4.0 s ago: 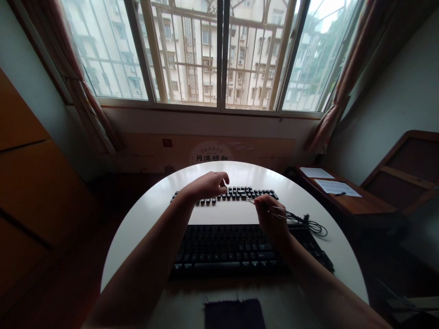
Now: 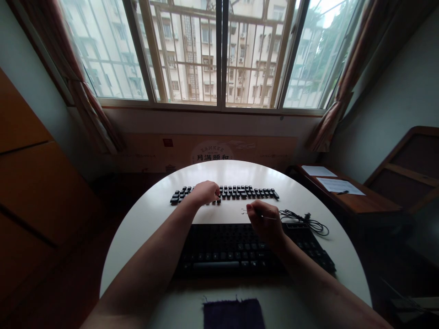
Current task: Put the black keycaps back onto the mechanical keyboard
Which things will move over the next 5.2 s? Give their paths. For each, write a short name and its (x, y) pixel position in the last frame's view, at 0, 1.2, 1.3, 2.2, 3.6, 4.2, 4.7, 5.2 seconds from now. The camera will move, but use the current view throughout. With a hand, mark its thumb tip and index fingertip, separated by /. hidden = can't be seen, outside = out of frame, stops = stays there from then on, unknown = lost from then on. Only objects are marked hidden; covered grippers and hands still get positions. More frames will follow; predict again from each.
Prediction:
wire keycap puller: (259, 214) (260, 214) (261, 215) (251, 217) (255, 221) (257, 226) stops
left hand: (217, 199)/(218, 198) (221, 174)/(215, 177) (224, 168)/(214, 174) (230, 226)/(223, 229) (224, 223)/(217, 226) (225, 226)/(219, 224) (228, 245)/(219, 242) (229, 247)/(219, 244)
right hand: (248, 207)/(252, 218) (248, 207)/(252, 218) (248, 207)/(252, 218) (242, 210)/(250, 223) (246, 224)/(245, 223) (245, 240)/(246, 241) (243, 237)/(245, 239) (243, 241)/(246, 243)

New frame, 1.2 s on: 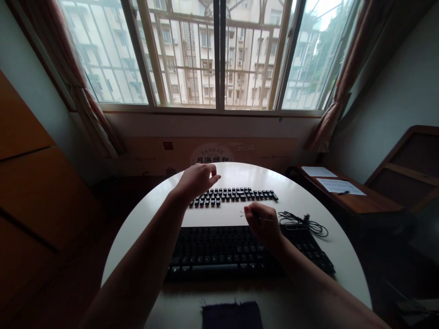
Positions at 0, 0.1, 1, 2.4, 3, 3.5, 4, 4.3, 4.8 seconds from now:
wire keycap puller: (258, 217) (259, 218) (250, 220) (254, 223) (255, 229) (253, 229) stops
left hand: (219, 177)/(214, 180) (221, 171)/(212, 177) (230, 229)/(223, 232) (223, 226)/(216, 229) (224, 228)/(218, 226) (227, 248)/(219, 245) stops
right hand: (247, 209)/(250, 220) (246, 209)/(250, 221) (240, 212)/(248, 226) (244, 227)/(244, 225) (243, 243)/(245, 244) (241, 240)/(244, 242) (242, 244)/(244, 246) (242, 240)/(246, 244) (241, 248)/(246, 251)

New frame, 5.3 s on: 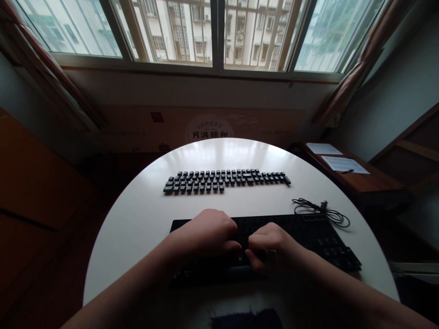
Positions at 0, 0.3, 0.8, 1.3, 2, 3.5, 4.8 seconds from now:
wire keycap puller: (262, 249) (277, 236) (276, 224) (274, 229) (278, 232) (286, 210) (291, 210)
black keycap: hidden hidden (249, 222) (245, 219) (249, 220) (232, 191) (226, 185)
left hand: (236, 248)/(224, 244) (237, 248)/(224, 245) (245, 239)/(239, 226) (242, 226)/(246, 217) (240, 225)/(252, 214) (229, 193)/(234, 193) (225, 188)/(227, 186)
right hand: (249, 252)/(269, 256) (261, 228)/(273, 244) (262, 220)/(268, 233) (259, 227)/(262, 235) (260, 225)/(267, 235) (271, 202)/(275, 214) (274, 204)/(278, 218)

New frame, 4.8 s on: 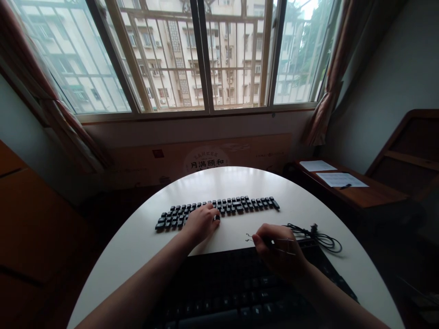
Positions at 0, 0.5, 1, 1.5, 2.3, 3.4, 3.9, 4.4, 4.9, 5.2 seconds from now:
wire keycap puller: (270, 242) (271, 242) (271, 246) (259, 255) (257, 254) (258, 272) (275, 255) (268, 247) (267, 242) (274, 235)
black keycap: hidden hidden hidden hidden hidden hidden (255, 264) (245, 248) (242, 242) (234, 230)
left hand: (217, 221)/(219, 218) (217, 220)/(219, 218) (221, 218)/(218, 216) (240, 260)/(232, 264) (245, 258)/(234, 257) (245, 258)/(233, 257) (246, 259)/(234, 256) (246, 252)/(250, 244) (246, 249)/(252, 232) (237, 231)/(243, 225)
right hand: (253, 237)/(260, 251) (254, 238)/(261, 251) (253, 242)/(263, 255) (245, 268)/(261, 277) (243, 264)/(257, 274) (244, 282)/(266, 286) (257, 246)/(268, 266) (248, 242)/(253, 252) (250, 236)/(253, 246) (260, 226)/(264, 239)

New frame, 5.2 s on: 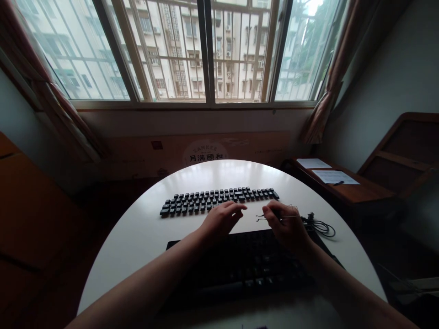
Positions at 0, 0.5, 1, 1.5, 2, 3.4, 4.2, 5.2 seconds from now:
wire keycap puller: (277, 217) (274, 220) (274, 219) (272, 221) (272, 221) (269, 225) (268, 237) (274, 254)
black keycap: (238, 214) (229, 198) (230, 197) (226, 206) stops
left hand: (241, 215)/(246, 210) (232, 201)/(234, 197) (230, 198)/(234, 196) (226, 207)/(229, 206) (225, 205)/(228, 204) (253, 229)/(247, 234) (257, 234)/(248, 235) (259, 233)/(247, 235)
right hand: (264, 209)/(267, 221) (260, 214)/(265, 226) (259, 213)/(265, 225) (257, 215)/(263, 227) (257, 215)/(263, 227) (254, 238)/(268, 249) (257, 232)/(266, 249) (260, 245)/(265, 261)

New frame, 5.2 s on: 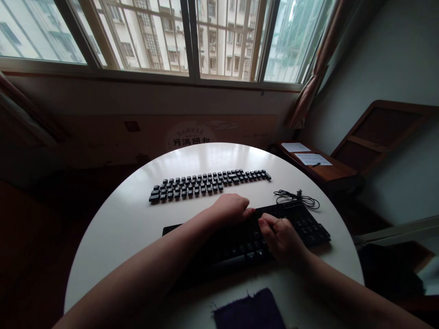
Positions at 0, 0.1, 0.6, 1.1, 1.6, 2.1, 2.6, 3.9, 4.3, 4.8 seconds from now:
wire keycap puller: (272, 228) (272, 227) (288, 215) (293, 218) (299, 205) (287, 209) (269, 196) (251, 185) (304, 208) (287, 219)
black keycap: hidden hidden hidden (277, 209) (260, 204) (248, 201) (238, 198) (208, 193) hidden hidden
left hand: (254, 211)/(243, 214) (254, 211)/(243, 214) (258, 209)/(249, 213) (269, 209)/(262, 213) (262, 202)/(260, 208) (270, 216)/(259, 218) (217, 197)/(210, 203) (198, 186)/(188, 194) (222, 204)/(209, 209) (223, 208)/(209, 210)
right hand: (259, 221)/(264, 235) (259, 222)/(263, 235) (280, 200)/(279, 215) (281, 208)/(279, 221) (294, 203)/(279, 201) (267, 214)/(260, 207) (243, 197)/(241, 194) (233, 181)/(233, 184) (297, 197)/(282, 207) (274, 215)/(274, 219)

